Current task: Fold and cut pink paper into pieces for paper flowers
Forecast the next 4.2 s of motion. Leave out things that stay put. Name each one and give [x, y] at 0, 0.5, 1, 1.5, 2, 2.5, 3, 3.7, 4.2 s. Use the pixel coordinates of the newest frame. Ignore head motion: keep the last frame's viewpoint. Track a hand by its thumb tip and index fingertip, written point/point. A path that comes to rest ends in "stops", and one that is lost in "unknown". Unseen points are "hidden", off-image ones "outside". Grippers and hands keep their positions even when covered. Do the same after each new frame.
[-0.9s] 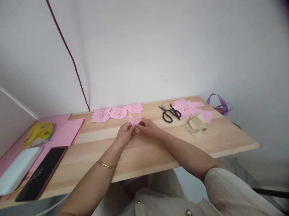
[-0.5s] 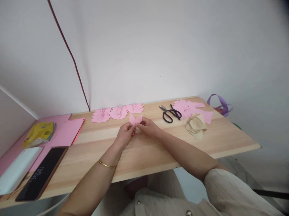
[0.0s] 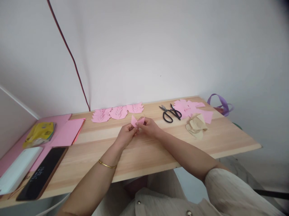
left hand: [140, 127]/[138, 130] [140, 128]/[138, 131] [137, 125]/[135, 128] [138, 126]/[137, 128] [138, 126]/[136, 129] [133, 122]/[137, 125] [133, 124]/[133, 120] [137, 126]/[136, 127] [138, 126]/[136, 130]
right hand: [137, 124]/[138, 127] [137, 123]/[138, 127] [136, 124]/[137, 127] [137, 123]/[138, 126] [137, 124]/[137, 126] [138, 122]/[138, 123] [138, 123]/[137, 117] [137, 125]/[137, 124] [137, 125]/[137, 126]

